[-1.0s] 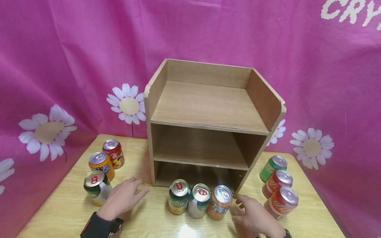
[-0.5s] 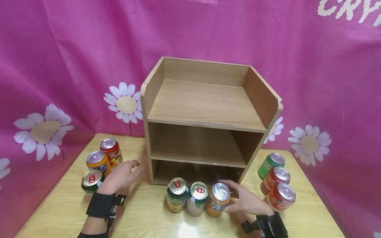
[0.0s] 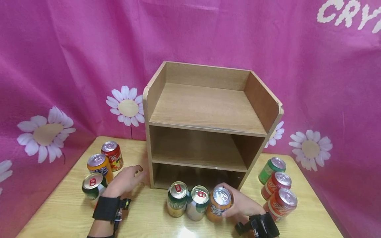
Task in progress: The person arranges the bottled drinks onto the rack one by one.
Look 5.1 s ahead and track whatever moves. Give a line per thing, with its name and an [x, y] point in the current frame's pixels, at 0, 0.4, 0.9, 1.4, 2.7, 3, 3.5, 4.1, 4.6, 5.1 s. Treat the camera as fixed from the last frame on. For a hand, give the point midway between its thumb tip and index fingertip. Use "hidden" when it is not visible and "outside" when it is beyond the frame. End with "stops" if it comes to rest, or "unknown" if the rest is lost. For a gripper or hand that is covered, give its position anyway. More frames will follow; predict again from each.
orange Fanta can: [219, 204] [220, 204] [221, 199] [226, 192] [229, 154] [229, 138] [229, 122] [222, 109] [219, 104] [211, 100]
right hand: [218, 198] [217, 201] [217, 193] [221, 184] [225, 143] [226, 128] [227, 110] [222, 96] [219, 91] [211, 103]

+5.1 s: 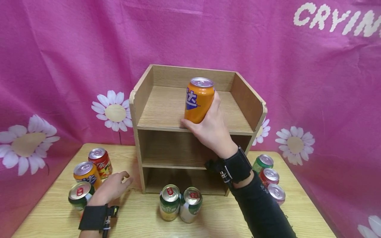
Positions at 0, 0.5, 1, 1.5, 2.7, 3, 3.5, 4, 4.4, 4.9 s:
orange Fanta can: [199, 101] [195, 100] [193, 100] [184, 99] [169, 97] [166, 96] [162, 95] [160, 95] stops
right hand: [198, 104] [193, 107] [193, 106] [185, 106] [170, 106] [167, 106] [164, 105] [163, 105] [161, 106] [162, 108]

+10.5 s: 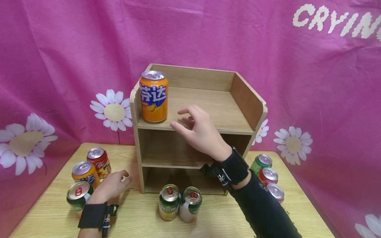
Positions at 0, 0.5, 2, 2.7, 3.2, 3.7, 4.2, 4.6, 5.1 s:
green and gold kvass can: [190, 204] [190, 204] [191, 202] [201, 184] [209, 162] [215, 140] [214, 116] [206, 108] [203, 107]
right hand: [178, 119] [208, 157] [189, 197] [198, 180] [206, 158] [212, 137] [211, 113] [203, 105] [201, 102]

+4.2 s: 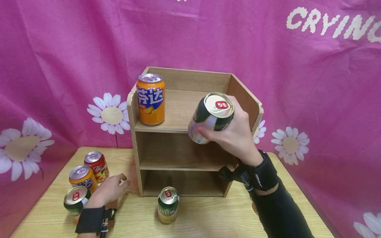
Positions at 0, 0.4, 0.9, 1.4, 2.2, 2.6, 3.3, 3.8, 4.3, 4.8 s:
green and gold kvass can: [211, 118] [202, 110] [200, 109] [198, 107] [192, 103] stops
right hand: [208, 115] [200, 106] [198, 104] [196, 104] [187, 102] [188, 107] stops

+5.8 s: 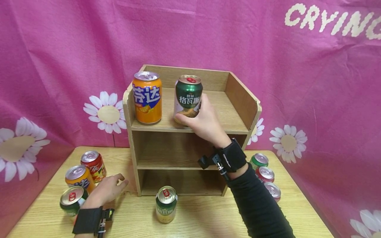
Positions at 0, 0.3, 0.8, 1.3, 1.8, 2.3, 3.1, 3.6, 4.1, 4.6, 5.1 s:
left hand: [132, 179] [132, 179] [132, 179] [132, 178] [132, 178] [132, 178] [132, 178] [133, 178] [135, 177] [130, 177] [92, 186]
right hand: [186, 107] [188, 106] [187, 107] [186, 106] [187, 105] [185, 106] [186, 106] [192, 111] [215, 155] [208, 188] [212, 190]

